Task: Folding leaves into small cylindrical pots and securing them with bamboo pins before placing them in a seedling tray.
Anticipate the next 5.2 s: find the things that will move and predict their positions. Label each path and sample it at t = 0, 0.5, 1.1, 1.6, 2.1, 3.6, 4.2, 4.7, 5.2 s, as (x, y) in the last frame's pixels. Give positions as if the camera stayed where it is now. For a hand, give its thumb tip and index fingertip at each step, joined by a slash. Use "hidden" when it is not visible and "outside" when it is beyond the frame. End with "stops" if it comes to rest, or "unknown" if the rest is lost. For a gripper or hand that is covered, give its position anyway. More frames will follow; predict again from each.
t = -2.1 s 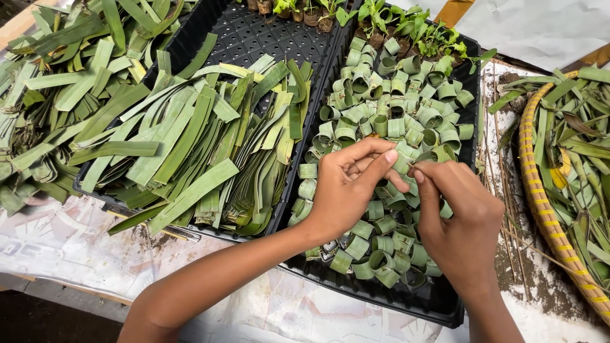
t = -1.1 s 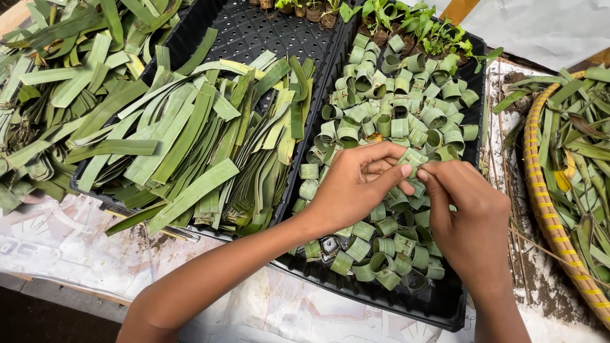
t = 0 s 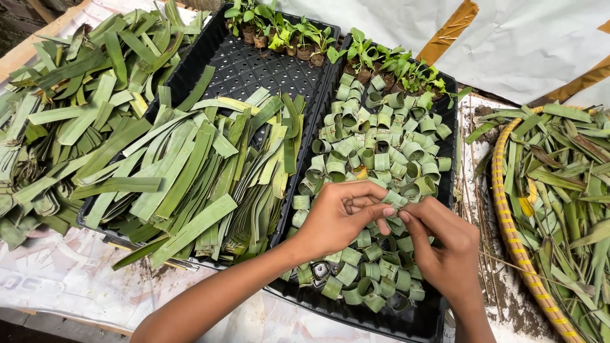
pale green leaf ring: (395, 201) (388, 203) (366, 200) (370, 211) (360, 202) hidden hidden hidden hidden
broad pale green leaf strip: (193, 229) (193, 229) (193, 229) (193, 229) (193, 229) (193, 229) (210, 216) (201, 202) (166, 253)
long thin bamboo stick: (500, 261) (502, 269) (478, 260) (493, 276) (480, 263) (478, 263) hidden hidden hidden
left hand: (393, 212)/(395, 208) (383, 214)/(389, 213) (354, 208)/(367, 204) (366, 225)/(372, 220) (357, 213)/(362, 213) (339, 226)/(347, 222) (219, 225)/(207, 201) (210, 207)/(203, 182) (239, 206)/(236, 188)
right hand: (404, 215)/(399, 221) (392, 215)/(389, 221) (366, 211)/(369, 219) (377, 225)/(374, 230) (370, 217)/(363, 222) (388, 237)/(387, 222) (262, 204)/(262, 190) (253, 179)/(257, 184) (259, 183)/(266, 183)

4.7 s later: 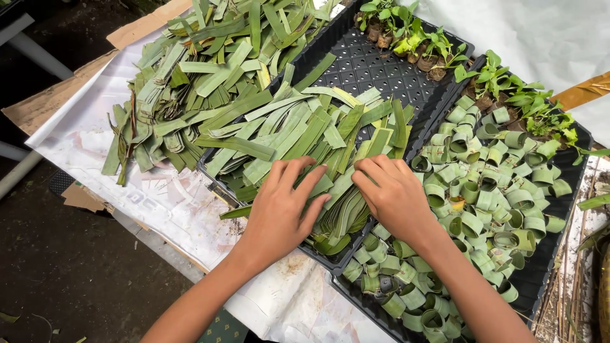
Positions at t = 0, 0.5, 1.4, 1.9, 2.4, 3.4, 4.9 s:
green leaf strip for a pot: hidden hidden hidden (471, 233) (544, 265) (519, 239) (525, 233)
broad pale green leaf strip: (315, 188) (264, 221) (276, 218) (282, 216) stops
left hand: (324, 195)/(325, 171) (337, 200)/(340, 181) (329, 190)/(321, 192) (447, 248)/(446, 247) (553, 261)/(539, 269) (508, 227)/(537, 228) (519, 234)/(522, 231)
right hand: (358, 178)/(360, 184) (369, 186)/(375, 188) (394, 200)/(396, 205) (509, 235)/(515, 227) (579, 263)/(575, 252) (500, 262)/(538, 258) (550, 294)/(539, 275)

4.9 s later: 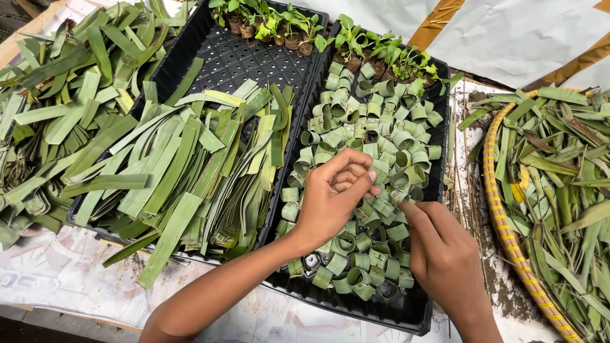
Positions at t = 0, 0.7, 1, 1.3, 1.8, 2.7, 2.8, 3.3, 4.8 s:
green leaf strip for a pot: (377, 173) (381, 173) (377, 173) (381, 176) (389, 198) (394, 199) (393, 198) (386, 187) hidden
long thin bamboo stick: (505, 307) (494, 286) (489, 277) (484, 268) (498, 283) (500, 273) (500, 271) (487, 256) (457, 245)
left hand: (374, 176)/(374, 173) (374, 186)/(377, 182) (371, 187)/(373, 181) (370, 180)/(376, 173) (387, 193)/(392, 200) (393, 205)/(389, 211) (390, 210)/(387, 209) (384, 190)/(385, 193) (198, 204)/(192, 184)
right hand: (416, 219)/(403, 206) (398, 198)/(387, 186) (389, 196)/(382, 184) (394, 194)/(385, 194) (404, 210)/(397, 213) (405, 210)/(400, 220) (401, 210)/(395, 220) (392, 203)/(393, 213) (360, 240)/(362, 199)

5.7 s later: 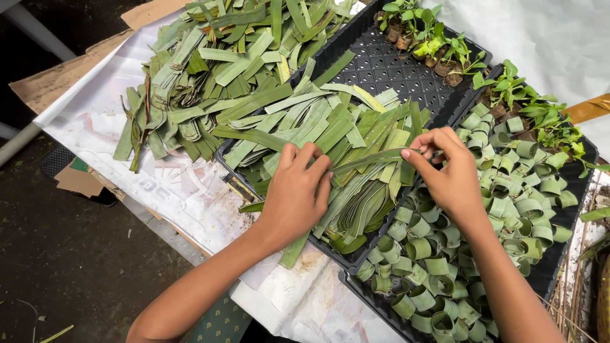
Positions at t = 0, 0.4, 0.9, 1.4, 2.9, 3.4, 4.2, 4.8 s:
yellow-green leaf strip for a pot: (370, 159) (474, 208) (529, 299) (553, 293) (542, 266) (563, 271) (542, 257) (548, 252)
broad pale green leaf strip: (295, 246) (304, 228) stops
left hand: (326, 173)/(327, 176) (429, 223)/(449, 227) (544, 301)/(537, 297) (557, 287)/(560, 289) (533, 263)/(565, 244) (548, 273)/(566, 271) (533, 264)/(535, 256) (543, 255)/(550, 254)
right hand: (404, 155)/(413, 151) (496, 205)/(535, 190) (566, 286)/(569, 286) (598, 309)/(600, 287) (524, 274)/(534, 282) (548, 277)/(552, 283) (527, 296)/(522, 296) (546, 271)/(530, 265)

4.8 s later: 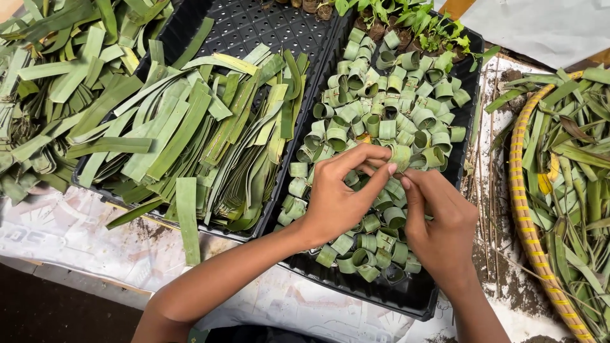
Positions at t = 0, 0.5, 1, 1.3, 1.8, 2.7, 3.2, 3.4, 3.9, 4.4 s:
yellow-green leaf strip for a pot: (400, 158) (393, 157) (363, 206) (334, 240) (345, 233) (364, 208) (386, 204) (387, 212) (370, 211) (377, 203)
long thin bamboo stick: (505, 215) (494, 275) (474, 315) (445, 334) (452, 318) (454, 278) (480, 273) (482, 262) (480, 279) (476, 252)
left hand: (392, 163)/(395, 160) (387, 169)/(395, 169) (350, 212)/(357, 212) (327, 234)/(330, 235) (342, 228)/(343, 232) (355, 216)/(355, 219) (379, 206)/(384, 206) (381, 212)/(390, 211) (357, 198)/(360, 199) (366, 206)/(371, 196)
right hand: (409, 177)/(394, 177) (400, 170)/(389, 183) (373, 225)/(371, 228) (348, 253)/(346, 262) (359, 242)/(357, 246) (372, 214)/(374, 237) (398, 206)/(389, 218) (395, 215)/(389, 224) (398, 209)/(393, 214) (392, 209)/(394, 207)

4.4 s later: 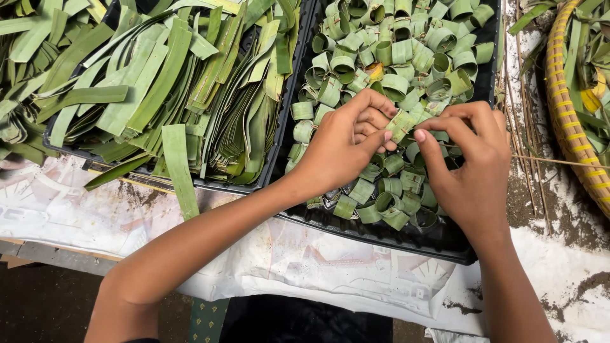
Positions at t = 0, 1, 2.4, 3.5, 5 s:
dark green tapered leaf strip: hidden hidden (232, 82) (204, 74) (204, 74)
olive green leaf strip: hidden hidden (205, 121) (226, 152) (265, 165)
long thin bamboo stick: (539, 159) (406, 146) (401, 142) (412, 141) (583, 151)
left hand: (389, 132)/(394, 117) (215, 138)/(203, 135) (139, 98)/(148, 102) (145, 98)/(138, 84) (427, 128)/(427, 122)
right hand: (422, 129)/(424, 129) (247, 136)/(253, 113) (244, 56)/(252, 58) (241, 113)/(241, 125) (445, 131)/(437, 132)

